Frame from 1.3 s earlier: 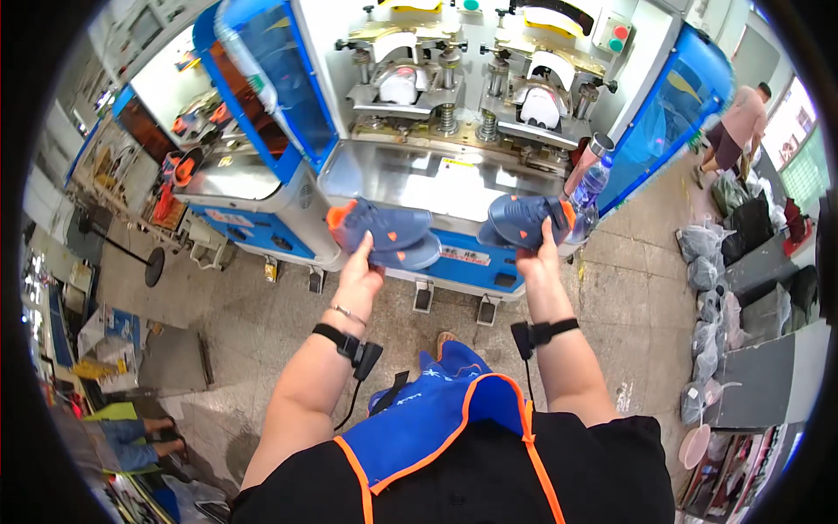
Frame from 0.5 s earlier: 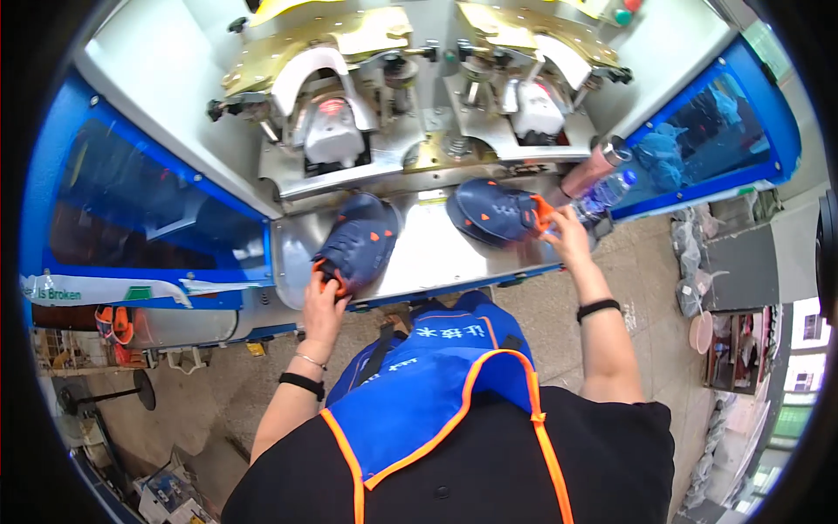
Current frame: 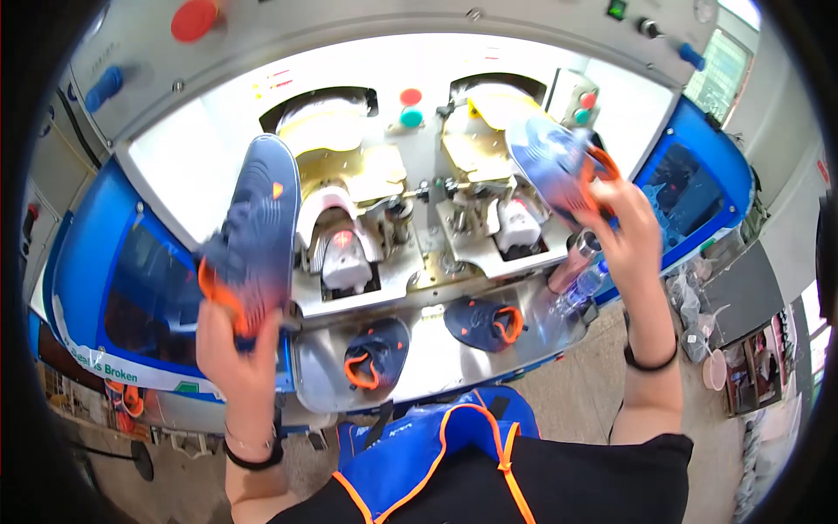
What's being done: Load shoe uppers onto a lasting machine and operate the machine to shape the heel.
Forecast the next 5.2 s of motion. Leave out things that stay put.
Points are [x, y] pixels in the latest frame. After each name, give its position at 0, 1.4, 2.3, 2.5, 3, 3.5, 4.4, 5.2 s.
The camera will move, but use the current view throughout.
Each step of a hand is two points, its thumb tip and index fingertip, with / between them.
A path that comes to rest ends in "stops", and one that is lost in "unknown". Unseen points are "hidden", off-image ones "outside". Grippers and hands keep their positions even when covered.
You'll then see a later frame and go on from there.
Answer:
navy shoe upper with orange collar: [254, 236] [316, 116] stops
navy shoe upper with orange collar: [563, 168] [530, 101] stops
navy shoe upper with orange collar: [484, 324] [484, 324] [484, 324] [484, 324] hidden hidden outside hidden
left hand: [270, 316]/[242, 300] [367, 213]/[338, 170] [400, 359]/[387, 363] [370, 394]/[362, 375] [392, 398]/[375, 396] [394, 457]/[415, 441] outside outside
right hand: [586, 218]/[600, 200] [584, 131]/[562, 130] [550, 338]/[548, 332] [524, 344]/[518, 323] [375, 360]/[354, 353] [378, 449]/[345, 445] outside outside

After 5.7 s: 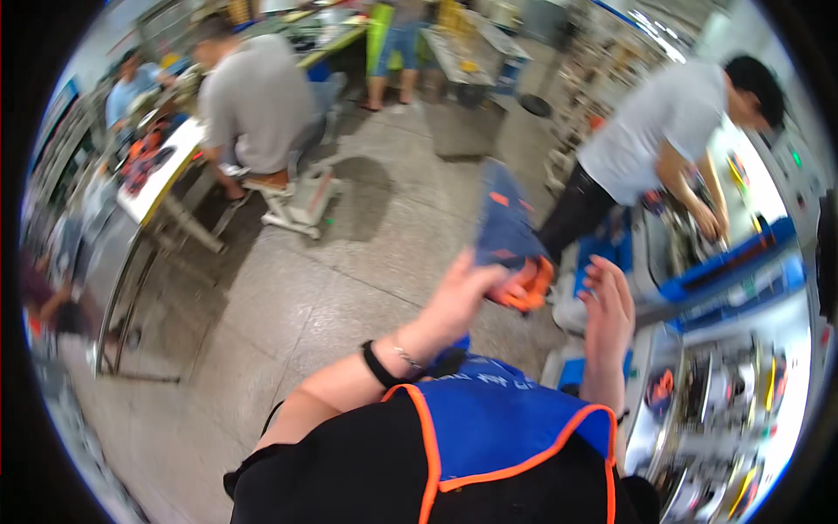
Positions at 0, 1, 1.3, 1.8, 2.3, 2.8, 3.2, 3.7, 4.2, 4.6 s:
navy shoe upper with orange collar: [661, 390] [661, 390] [661, 390] [661, 390] [661, 390] [661, 390] [661, 390] [661, 390] [661, 435] [640, 439]
navy shoe upper with orange collar: [511, 242] [539, 298] [518, 299] [204, 233] [541, 302] [589, 430] [627, 473] [623, 469] [633, 468] [637, 453]
left hand: [500, 270]/[512, 260] [515, 277]/[525, 293] [518, 271]/[526, 279] [198, 240]/[202, 214] [510, 290]/[516, 296] [569, 397]/[572, 395] [596, 413]/[591, 417] [649, 395]/[662, 395] [653, 435]/[661, 430] [630, 442]/[637, 454]
right hand: [608, 275]/[598, 261] [560, 285]/[550, 283] [534, 272]/[541, 241] [573, 312]/[571, 310] [571, 314]/[554, 298] [601, 444]/[597, 434] [629, 498]/[625, 485] [609, 502]/[606, 484] [616, 475]/[613, 473] [618, 452]/[613, 450]

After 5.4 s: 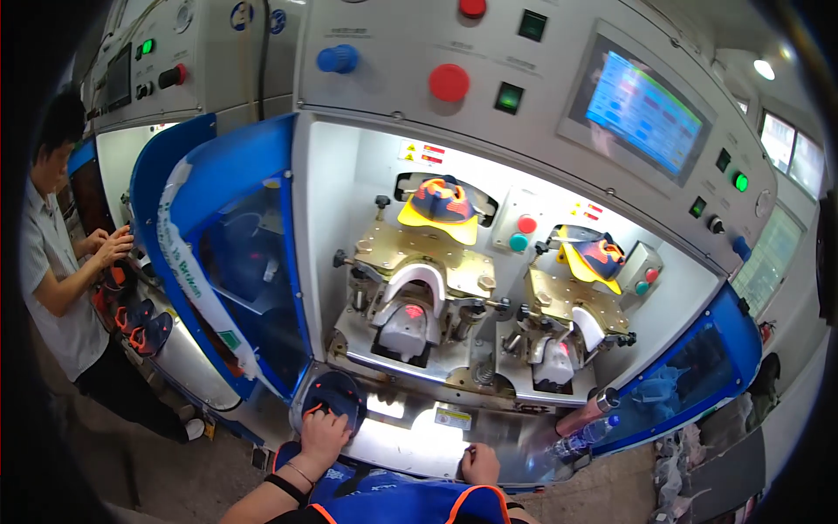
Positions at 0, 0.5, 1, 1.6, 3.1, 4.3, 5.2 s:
left hand: [349, 433]/[346, 420] [264, 345]/[212, 306] [265, 323]/[227, 291] [227, 276]/[180, 253] [232, 350]/[234, 345] [215, 335]/[185, 312] [238, 316]/[220, 300]
right hand: [467, 453]/[471, 450] [478, 454]/[481, 452] [481, 451]/[485, 449] [479, 454]/[483, 451] [480, 454]/[481, 452] [480, 455]/[482, 453] [451, 373]/[454, 376]

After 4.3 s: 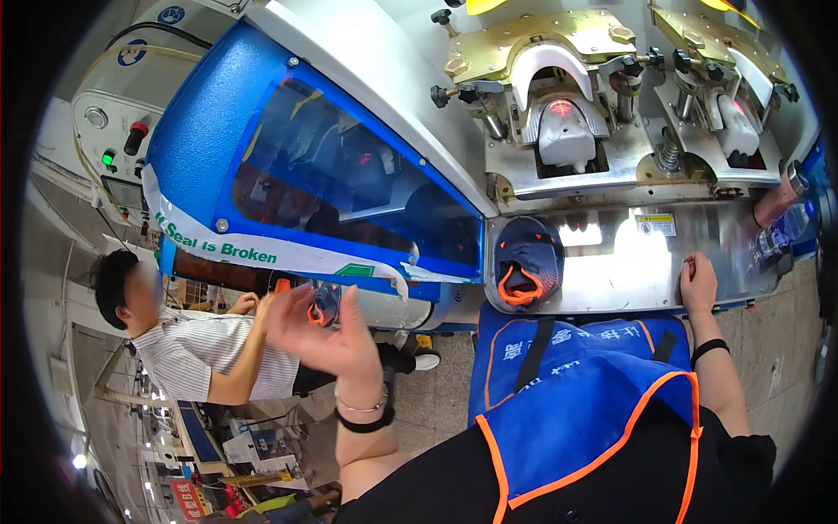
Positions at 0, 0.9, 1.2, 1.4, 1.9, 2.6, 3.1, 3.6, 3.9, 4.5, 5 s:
navy shoe upper with orange collar: outside outside outside [507, 26] [570, 146] [559, 132] [559, 131] [563, 143] [562, 150] stops
navy shoe upper with orange collar: [528, 262] [528, 262] [528, 262] [528, 262] [528, 262] [528, 262] [528, 262] [528, 262] [528, 262] [617, 300] outside
left hand: [339, 287]/[293, 292] [360, 244]/[334, 244] [365, 236]/[323, 238] [396, 270]/[344, 270] [552, 189]/[579, 183] [539, 176]/[565, 171] [547, 177]/[573, 173] [549, 180]/[573, 177] [547, 181]/[575, 192] [555, 184]/[577, 194] [554, 189]/[576, 197]
right hand: [689, 265]/[690, 261] [636, 169]/[641, 172] outside [534, 86]/[540, 63] [576, 216]/[582, 173] [557, 189]/[547, 147] [566, 189]/[553, 149] [568, 199]/[553, 155] [584, 291]/[577, 282] [657, 326]/[659, 296] outside

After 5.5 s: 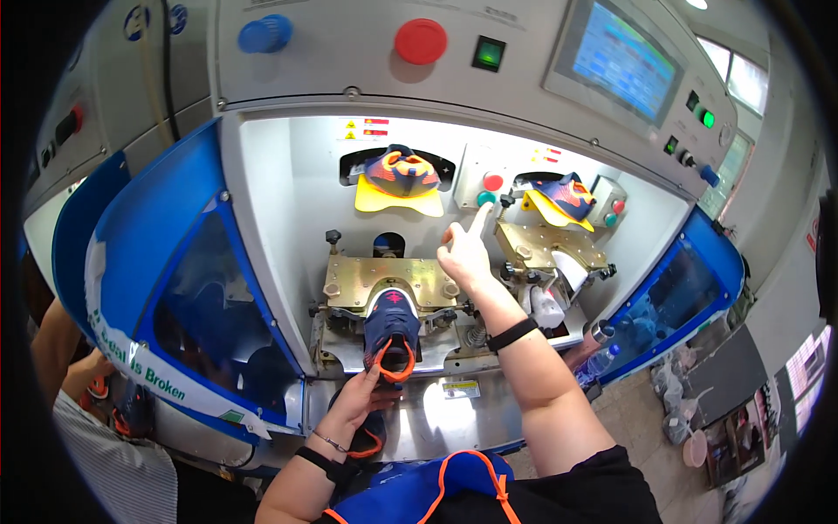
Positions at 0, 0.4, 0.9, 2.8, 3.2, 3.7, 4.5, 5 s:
navy shoe upper with orange collar: [567, 196] [567, 196] hidden [568, 199] [588, 265] [565, 324] [548, 310] [546, 309]
left hand: [375, 366]/[392, 372] [386, 387]/[399, 390] [461, 468]/[460, 479] [434, 523]/outside [468, 457]/[474, 460] [551, 344]/[557, 346] [540, 330]/[544, 336] [537, 331]/[542, 336]
right hand: [446, 247]/[448, 238] [440, 401]/[434, 393] [425, 444]/[422, 446] [577, 204]/[576, 194] [581, 305]/[590, 297] [568, 358]/[573, 350] [545, 319]/[542, 312] [542, 320]/[541, 315]

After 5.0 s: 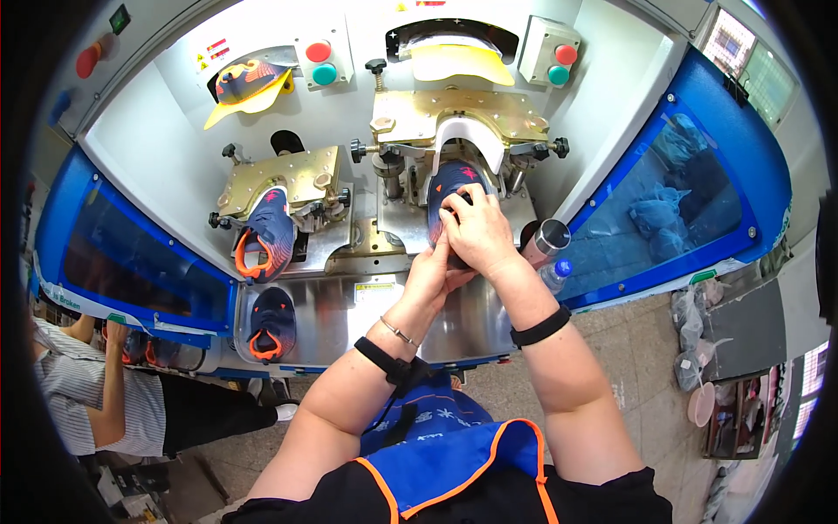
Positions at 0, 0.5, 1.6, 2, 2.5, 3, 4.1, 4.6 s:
navy shoe upper with orange collar: [456, 199] [456, 198] [459, 208] [455, 207] [465, 214] stops
navy shoe upper with orange collar: [272, 325] [272, 325] [272, 325] [272, 324] [358, 323] [420, 158] [457, 42] [457, 42]
left hand: [443, 228]/[461, 235] [443, 232]/[461, 246] [427, 291]/[431, 301] [294, 354]/[273, 347] [354, 355]/[346, 346] [314, 329]/[294, 311] [309, 333]/[290, 314] [298, 329]/[286, 315]
right hand: [446, 214]/[449, 206] [445, 218]/[449, 209] [457, 228]/[455, 210] [458, 227]/[457, 206] [351, 371]/[347, 346] [439, 263]/[482, 225] [546, 54]/[570, 69] [723, 256]/[754, 232]

